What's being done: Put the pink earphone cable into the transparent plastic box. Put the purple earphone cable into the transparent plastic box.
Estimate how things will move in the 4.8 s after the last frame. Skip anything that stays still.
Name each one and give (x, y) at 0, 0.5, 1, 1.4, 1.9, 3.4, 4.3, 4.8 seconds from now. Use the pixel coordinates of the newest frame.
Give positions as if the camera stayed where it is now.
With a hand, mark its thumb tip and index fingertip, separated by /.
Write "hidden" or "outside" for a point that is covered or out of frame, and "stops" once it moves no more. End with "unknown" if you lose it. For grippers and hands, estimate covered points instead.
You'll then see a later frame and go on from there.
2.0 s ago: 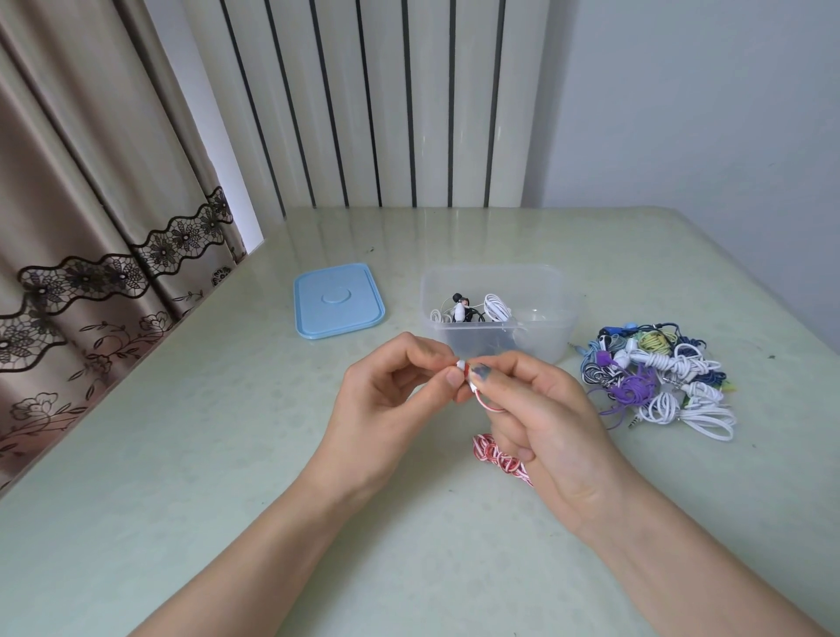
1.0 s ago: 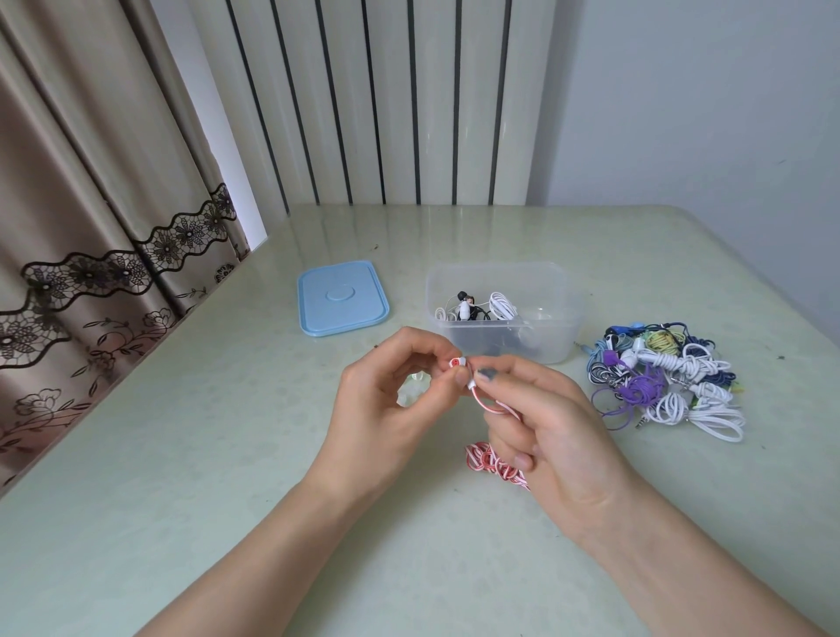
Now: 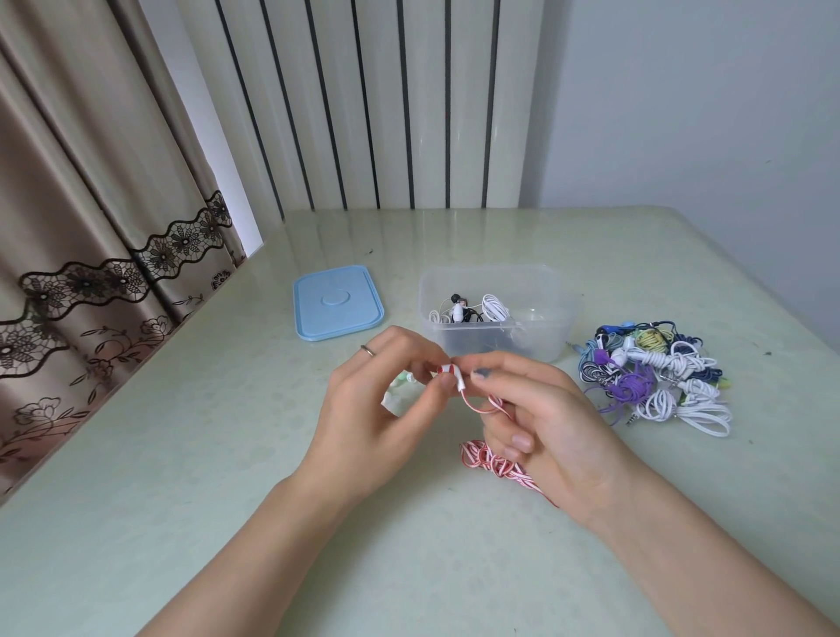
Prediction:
pink earphone cable: (496, 460) (499, 457) (508, 459) (490, 451) (524, 254) (521, 304) stops
purple earphone cable: (630, 385) (630, 385) (630, 385) (630, 385) (630, 385) (628, 334) (494, 397) (491, 405)
left hand: (446, 370)/(442, 376) (430, 358)/(435, 371) (442, 373)/(446, 377) (454, 399)/(456, 406) (474, 245)/(470, 253) (523, 384)/(527, 364) (462, 381)/(466, 364) (466, 386)/(458, 378)
right hand: (472, 380)/(445, 375) (462, 387)/(456, 376) (465, 390)/(456, 373) (492, 461)/(488, 447) (521, 270)/(510, 254) (619, 345)/(617, 347) (473, 386)/(499, 376) (466, 373)/(469, 367)

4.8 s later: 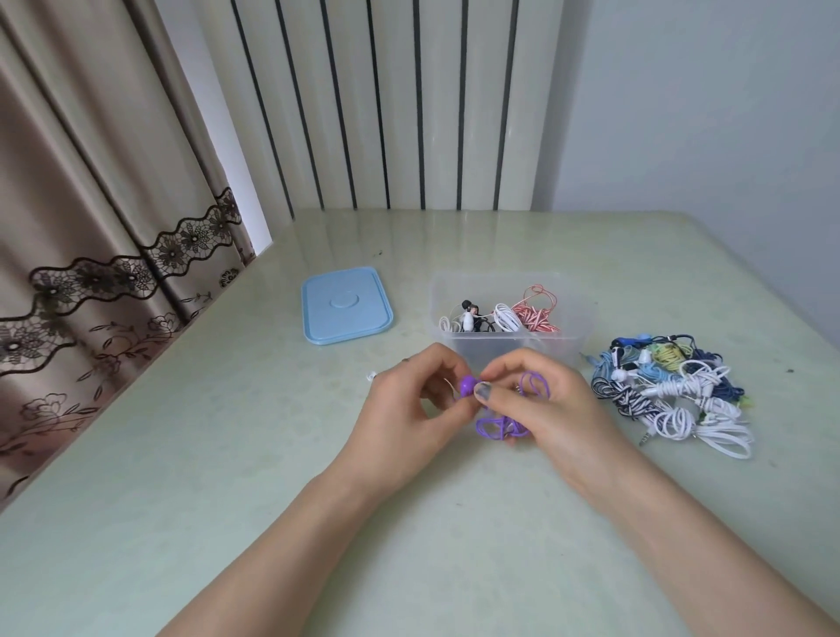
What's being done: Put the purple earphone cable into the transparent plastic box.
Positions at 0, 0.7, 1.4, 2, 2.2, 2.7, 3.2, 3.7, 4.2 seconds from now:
purple earphone cable: (501, 419) (514, 419) (508, 426) (508, 428) (509, 427) (516, 427) (527, 429) stops
left hand: (476, 399)/(468, 391) (425, 402)/(442, 387) (462, 390)/(462, 388) (461, 395)/(464, 389) (464, 395)/(465, 388) (465, 390)/(474, 385) (468, 396)/(475, 387) (468, 394)/(473, 385) (466, 391)/(467, 381)
right hand: (477, 385)/(480, 379) (494, 390)/(480, 372) (480, 385)/(479, 379) (485, 383)/(477, 382) (484, 382)/(478, 381) (483, 383)/(481, 378) (491, 390)/(485, 389) (485, 390)/(483, 389) (483, 389)/(486, 393)

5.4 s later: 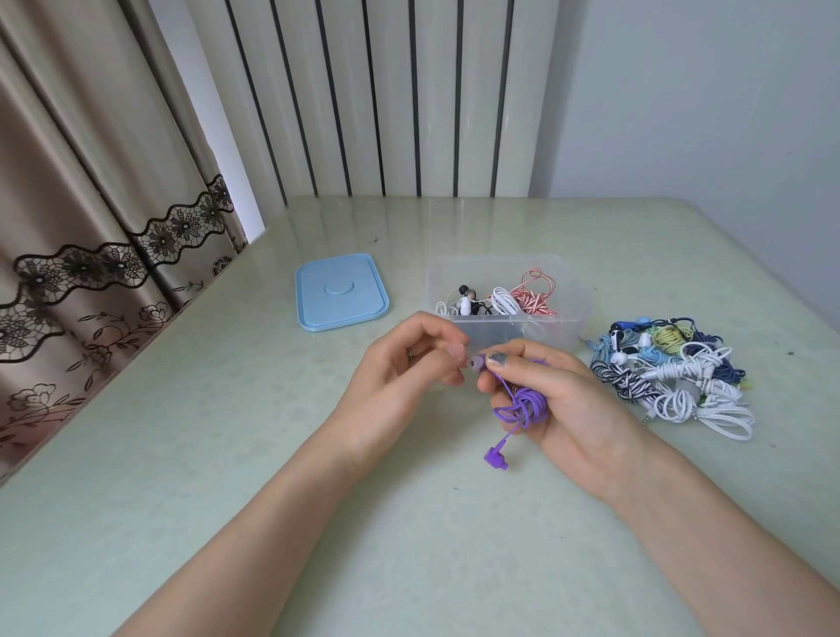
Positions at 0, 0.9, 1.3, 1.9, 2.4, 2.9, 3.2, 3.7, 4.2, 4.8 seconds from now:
purple earphone cable: (525, 407) (521, 404) (541, 383) (535, 392) (524, 400) (526, 402) (530, 405) (536, 406) stops
left hand: (461, 352)/(463, 358) (491, 382)/(482, 372) (470, 368)/(483, 354) (469, 361)/(476, 365) (471, 368)/(484, 364) (481, 368)/(491, 364) stops
right hand: (486, 362)/(473, 366) (486, 379)/(492, 371) (517, 361)/(514, 339) (507, 363)/(502, 345) (498, 363)/(496, 352) (499, 364)/(495, 357) (500, 366)/(498, 359) (507, 371)/(496, 366) stops

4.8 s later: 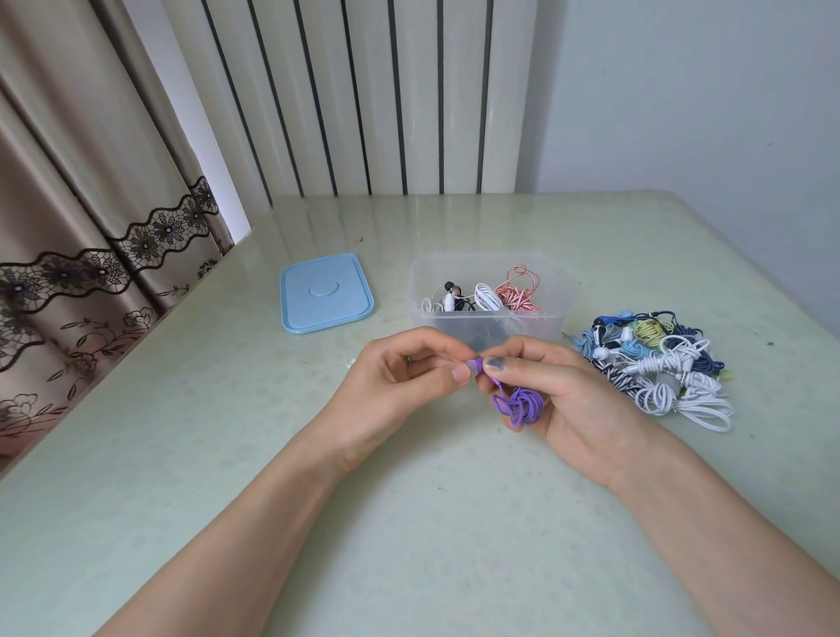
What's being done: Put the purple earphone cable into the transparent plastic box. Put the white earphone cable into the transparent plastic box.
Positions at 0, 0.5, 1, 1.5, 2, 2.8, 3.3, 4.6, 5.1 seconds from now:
purple earphone cable: (521, 405) (519, 402) (516, 402) (485, 386) (474, 266) (469, 328) stops
white earphone cable: (660, 361) (660, 361) (660, 361) (660, 361) (660, 361) (660, 361) (611, 355) (483, 390) (483, 389)
left hand: (466, 371)/(468, 365) (478, 369)/(469, 361) (474, 372)/(471, 365) (440, 352)/(447, 351) (439, 260)/(440, 259) (464, 263)/(470, 269) (509, 398)/(516, 387) (379, 367)/(401, 354) (404, 389)/(412, 379)
right hand: (486, 369)/(477, 370) (484, 368)/(477, 368) (480, 370)/(474, 368) (486, 374)/(461, 353) (475, 278)/(476, 244) (561, 267)/(539, 267) (641, 366)/(618, 345) (457, 385)/(448, 368) (468, 370)/(449, 350)

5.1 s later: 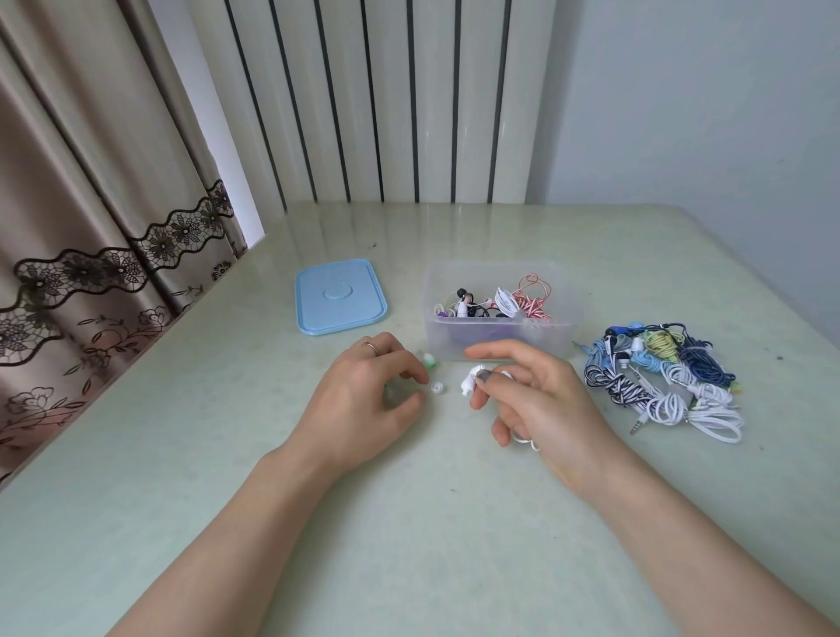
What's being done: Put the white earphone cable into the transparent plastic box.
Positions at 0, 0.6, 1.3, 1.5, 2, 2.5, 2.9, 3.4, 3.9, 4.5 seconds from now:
white earphone cable: (496, 394) (486, 400) (494, 402) (494, 399) (502, 403) (523, 406) (522, 394) (499, 397) (481, 393) (478, 390)
small white ear tip: (437, 387) (444, 382) (453, 375) (454, 375) (460, 378) (467, 382) (473, 362) hidden hidden hidden
left hand: (417, 392)/(425, 383) (431, 383)/(437, 382) (453, 382)/(452, 378) (456, 383)/(454, 381) (451, 382)/(462, 379) (462, 385)/(469, 383) (471, 409)/(468, 381) (457, 383)/(444, 378) (390, 368)/(403, 367) (378, 391)/(398, 390)
right hand: (481, 376)/(463, 355) (476, 377)/(463, 377) (478, 376)/(476, 375) (477, 374)/(477, 374) (477, 373)/(474, 374) (479, 377)/(473, 378) (483, 368)/(472, 362) (468, 370)/(459, 346) (471, 375)/(456, 360) (471, 375)/(458, 369)

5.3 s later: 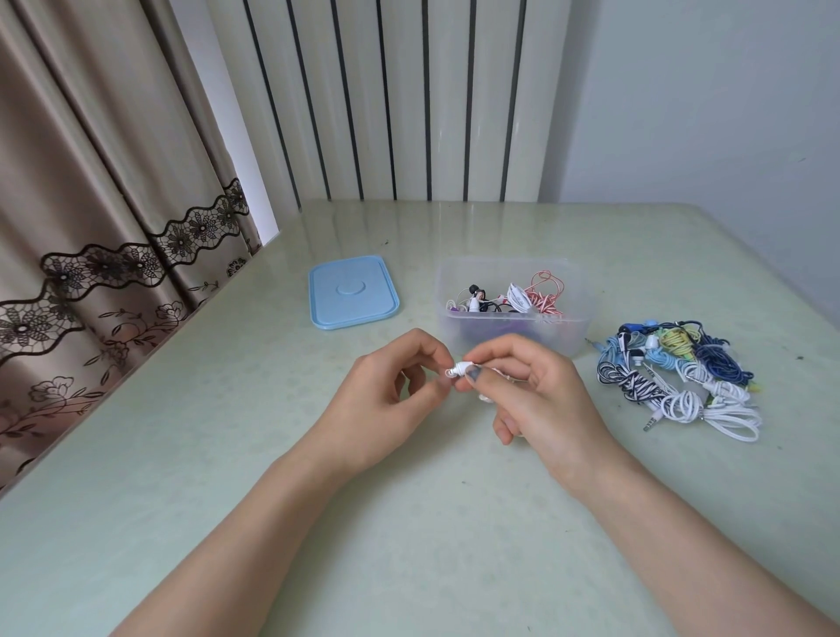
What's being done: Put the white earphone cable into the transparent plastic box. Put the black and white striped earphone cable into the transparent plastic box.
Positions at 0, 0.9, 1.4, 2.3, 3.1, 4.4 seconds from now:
white earphone cable: (493, 386) (523, 407) (528, 406) (493, 249) hidden (482, 306)
black and white striped earphone cable: (634, 382) (634, 382) (634, 382) (634, 382) (621, 369) (526, 395)
small white ear tip: (450, 373) (461, 375) (466, 379) hidden hidden hidden
left hand: (448, 376)/(447, 377) (456, 377)/(462, 377) (464, 378)/(467, 378) (455, 247)/(464, 239) (522, 301)/(529, 300) (475, 358)/(484, 362)
right hand: (473, 368)/(472, 370) (478, 373)/(475, 371) (479, 376)/(479, 378) (490, 255)/(470, 223) (641, 367)/(633, 353) (486, 369)/(501, 368)

